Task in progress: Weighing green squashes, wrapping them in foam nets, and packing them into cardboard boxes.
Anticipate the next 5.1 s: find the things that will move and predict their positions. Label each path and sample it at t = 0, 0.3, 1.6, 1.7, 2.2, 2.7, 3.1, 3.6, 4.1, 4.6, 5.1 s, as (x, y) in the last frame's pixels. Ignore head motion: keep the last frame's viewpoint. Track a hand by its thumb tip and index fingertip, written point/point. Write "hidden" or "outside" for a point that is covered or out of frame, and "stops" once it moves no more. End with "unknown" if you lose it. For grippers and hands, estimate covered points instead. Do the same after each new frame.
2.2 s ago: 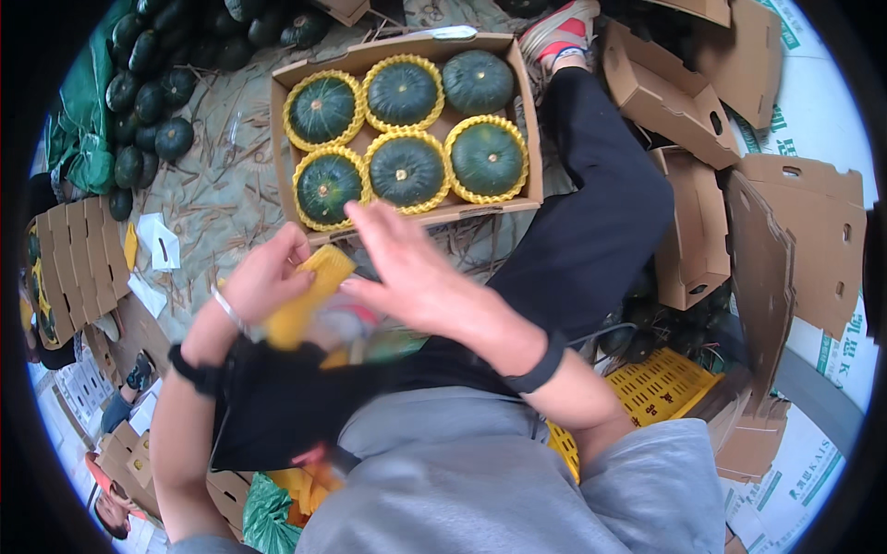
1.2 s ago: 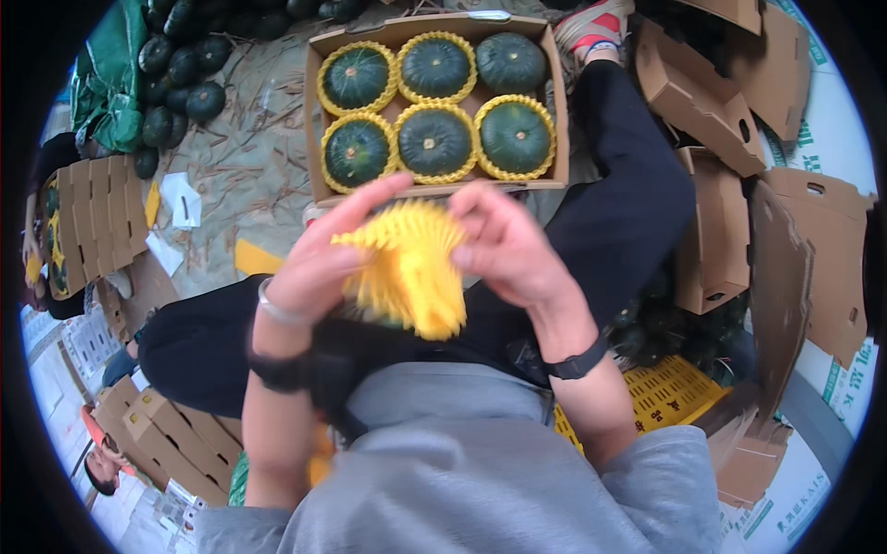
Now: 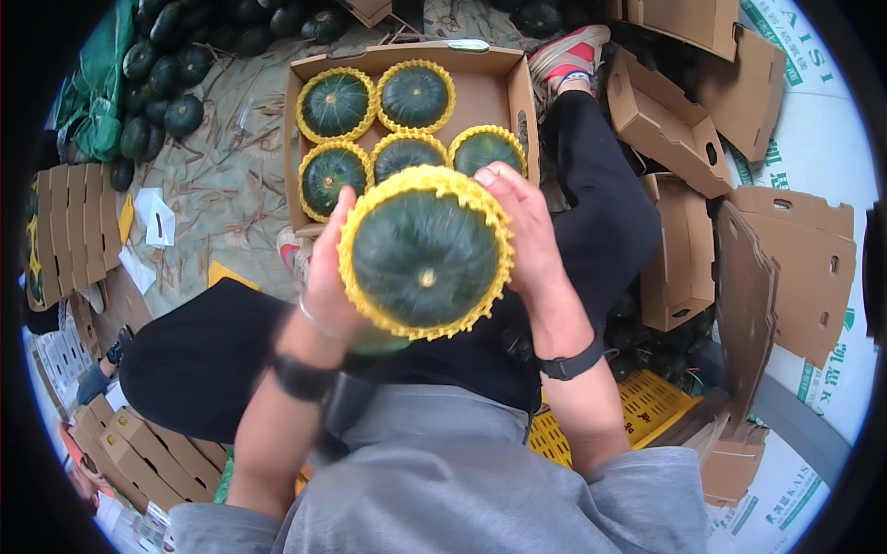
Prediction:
yellow foam net: (425, 249) (385, 262) (399, 261) (393, 263) (397, 247) (377, 241) (408, 234) (418, 240) (428, 133) (404, 102) (402, 104)
green squash: (425, 256) (379, 264) (399, 256) (393, 260) (394, 246) (397, 258) (432, 241) (443, 237) (455, 118) (401, 98) (403, 100)
green squash in yellow net: (414, 97) (414, 97) (414, 97) (414, 97) (414, 97) (414, 97) (414, 97) (475, 100) (484, 94) stops
left hand: (348, 183)/(426, 182) (358, 288)/(350, 218) (405, 299)/(334, 211) (406, 297)/(358, 209) (356, 258)/(380, 213) (406, 297)/(377, 221) (422, 242)/(411, 184) (471, 95)/(464, 72) (364, 123)/(373, 81) (350, 133)/(358, 88) (359, 131)/(357, 73)
right hand: (482, 171)/(480, 196) (414, 299)/(427, 200) (393, 289)/(438, 205) (395, 292)/(438, 209) (425, 284)/(452, 199) (391, 313)/(367, 221) (420, 293)/(423, 207) (429, 293)/(439, 203) (437, 161)/(456, 76) (397, 136)/(384, 85) (380, 136)/(379, 75)

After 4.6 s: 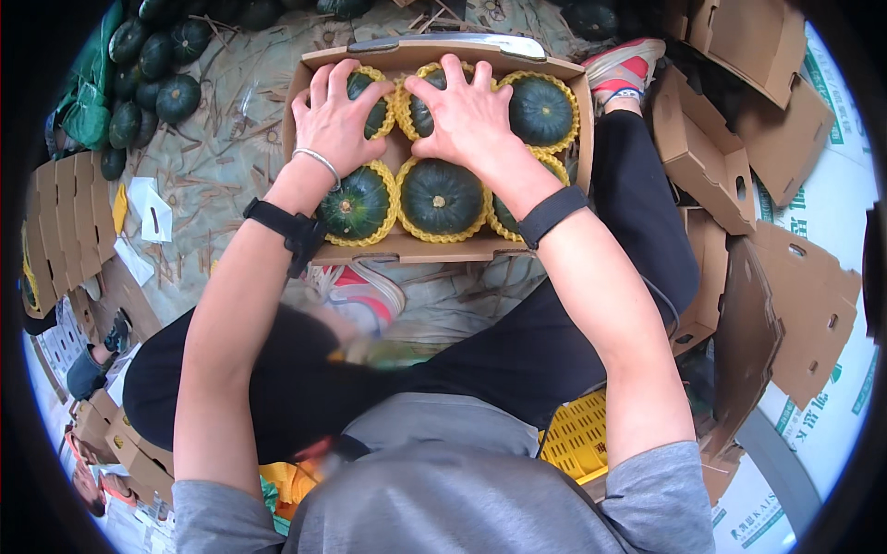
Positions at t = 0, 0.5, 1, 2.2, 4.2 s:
cardboard produce box: (438, 152) (438, 152) (438, 152) (104, 414) hidden
green squash in yellow net: (358, 105) (358, 104) (348, 100) (75, 419) hidden
left hand: (372, 134)/(385, 82) (383, 133)/(385, 63) (468, 128)/(485, 69) (176, 500)/(169, 483) (280, 243)/(281, 223)
right hand: (428, 142)/(416, 80) (408, 142)/(412, 69) (498, 120)/(513, 63) unknown

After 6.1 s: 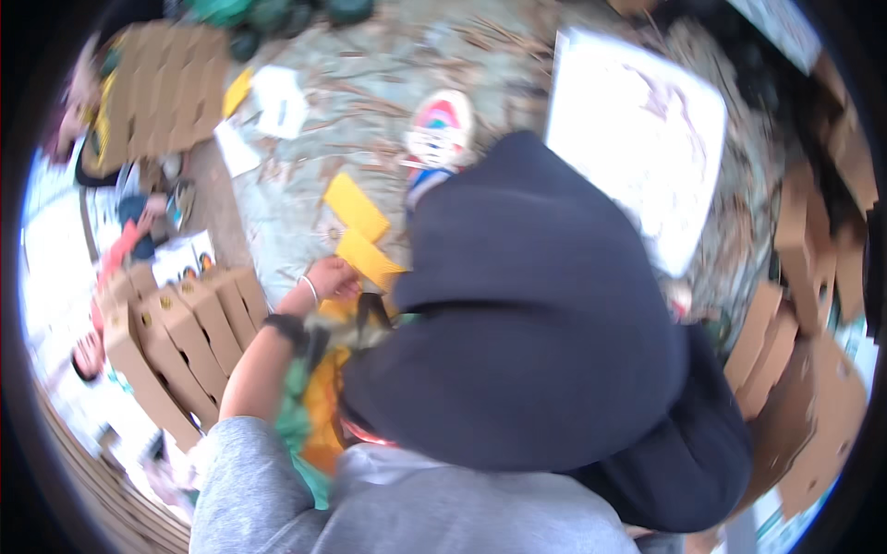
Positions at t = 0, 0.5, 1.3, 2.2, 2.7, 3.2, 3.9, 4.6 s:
cardboard produce box: (761, 346) (761, 346) (756, 347) (770, 252) (667, 132) stops
green squash: hidden hidden hidden (354, 9) (463, 92) (654, 110) (626, 60) (626, 60)
green squash: hidden hidden hidden (262, 3) (262, 3) (267, 6) (609, 118) (653, 107)
green squash: hidden hidden hidden outside outside outside outside (550, 85)
yellow foam net: (369, 259) (366, 256) hidden hidden (244, 143) (244, 143) (244, 143) hidden
left hand: (325, 277)/(327, 282) (389, 273)/(378, 267) (301, 229)/(303, 223) outside/(341, 2) (407, 40)/(438, 41) (283, 1)/outside outside (483, 35)/outside
right hand: (636, 260)/(652, 245) (670, 346)/(687, 335) (700, 349)/(719, 351) (737, 388)/(746, 364) (507, 106)/(562, 62) (676, 95)/(669, 93) (640, 116)/(644, 120) (506, 82)/(586, 37)

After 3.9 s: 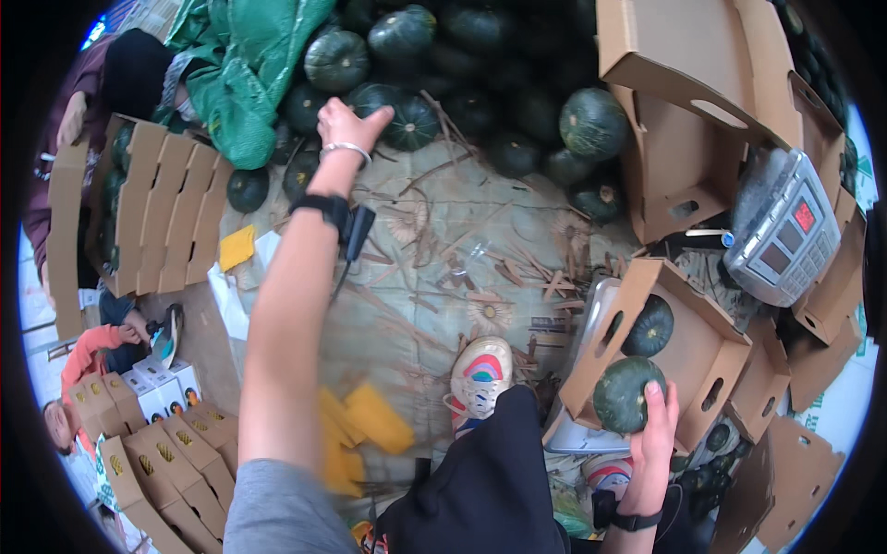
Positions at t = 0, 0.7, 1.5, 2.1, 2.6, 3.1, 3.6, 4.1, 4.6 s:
green squash: (629, 395) (658, 366) (684, 337) stops
green squash: (371, 108) (591, 365) (602, 375) (610, 382) stops
green squash: hidden (377, 132) (595, 387) (640, 401) stops
green squash: hidden hidden (348, 177) (359, 204) (665, 422) (709, 365) stops
green squash: hidden hidden hidden (416, 165) (459, 225) (531, 310) (674, 412) (679, 419) (679, 419)
left hand: (392, 112)/(343, 99) (563, 356)/(578, 298) (529, 346)/(544, 290) (364, 198)/(342, 195) (466, 258)/(474, 201) (526, 345)/(512, 252) (314, 354)/(307, 342) (328, 384)/(334, 378) outside
right hand: (649, 380)/(648, 366) (577, 408)/(630, 333) (610, 410)/(630, 334) (631, 406)/(658, 370) (670, 425)/(688, 374) (681, 376)/(718, 339) (688, 394)/(695, 376) unknown

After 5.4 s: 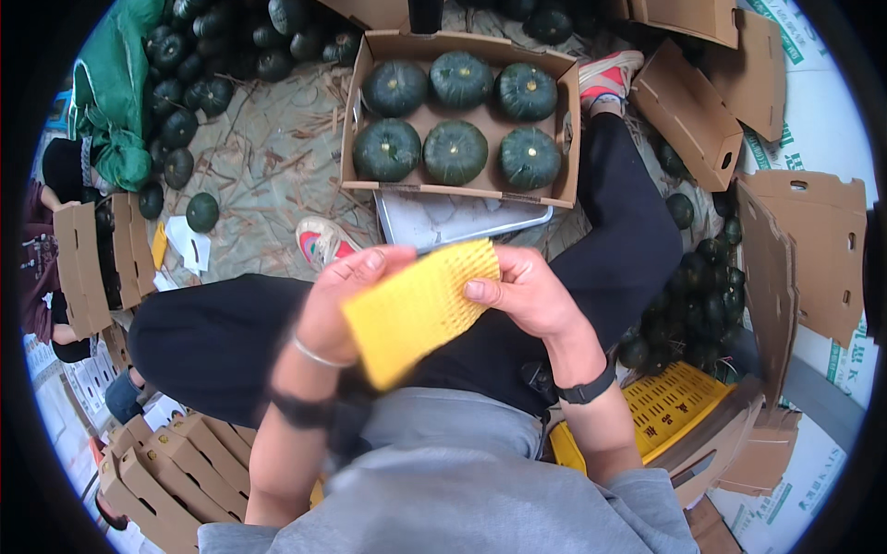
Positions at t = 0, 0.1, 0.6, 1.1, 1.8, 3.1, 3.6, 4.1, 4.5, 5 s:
green squash: (455, 152) (455, 152) (455, 152) (427, 209) (425, 278) (462, 145) stops
yellow foam net: (420, 309) (412, 316) (445, 306) (426, 238) (431, 276) (462, 146) stops
yellow foam net: hidden hidden hidden hidden hidden hidden hidden (96, 357) (370, 334) (392, 334)
yellow foam net: hidden hidden hidden hidden hidden (266, 321) (292, 198) stops
yellow foam net: hidden hidden hidden hidden hidden (244, 272) (315, 128) stops
left hand: (393, 259)/(416, 251) (407, 270)/(409, 226) (397, 255)/(429, 228) (371, 181)/(382, 176) (398, 304)/(388, 232) (290, 317)/(287, 316) (290, 353)/(286, 348) (96, 373)/(98, 357) (369, 315)/(367, 275) (374, 291)/(363, 229)
right hand: (465, 291)/(450, 255) (455, 287)/(438, 253) (483, 283)/(477, 270) (470, 194)/(487, 186) (434, 315)/(452, 212) (526, 183)/(539, 150) (458, 259)/(467, 220) (401, 298)/(401, 248) (384, 308)/(374, 266) (392, 311)/(388, 281)

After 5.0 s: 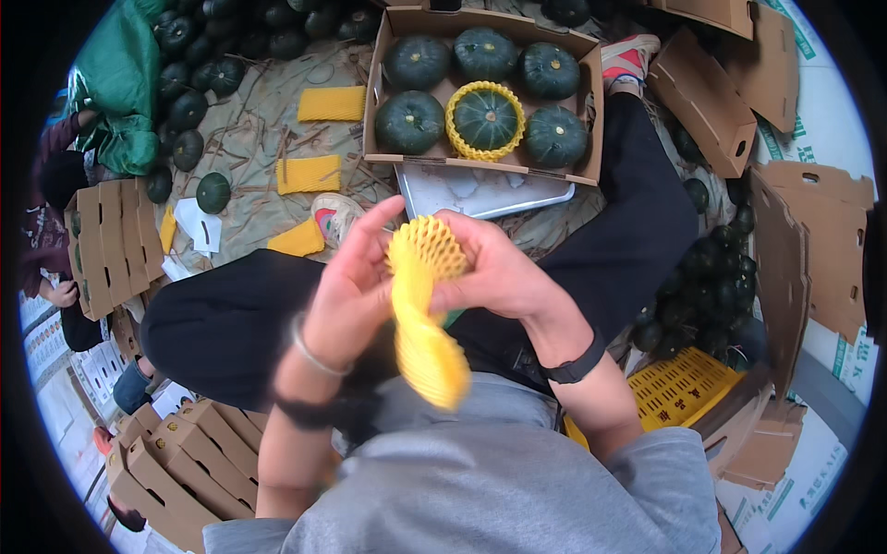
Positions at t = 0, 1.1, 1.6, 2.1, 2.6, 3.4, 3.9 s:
green squash: (410, 122) (392, 190) (399, 263) (380, 231) (408, 125) (417, 114) (417, 114)
yellow foam net: (424, 305) (388, 217) (399, 263) (364, 227) (399, 130) (417, 115) (417, 115)
yellow foam net: (308, 175) (308, 175) (308, 175) (308, 175) (308, 175) (386, 262) (412, 276)
left hand: (404, 261)/(391, 198) (324, 172)/(342, 171) (349, 240)/(413, 227) (402, 265)/(336, 190) (300, 104)/(305, 104) (376, 232)/(396, 224) (432, 281)/(428, 258)
right hand: (424, 281)/(418, 250) (427, 200)/(449, 190) (446, 212)/(451, 161) (384, 287)/(349, 205) (409, 145)/(386, 92) (403, 222)/(399, 188) (460, 233)/(464, 216)

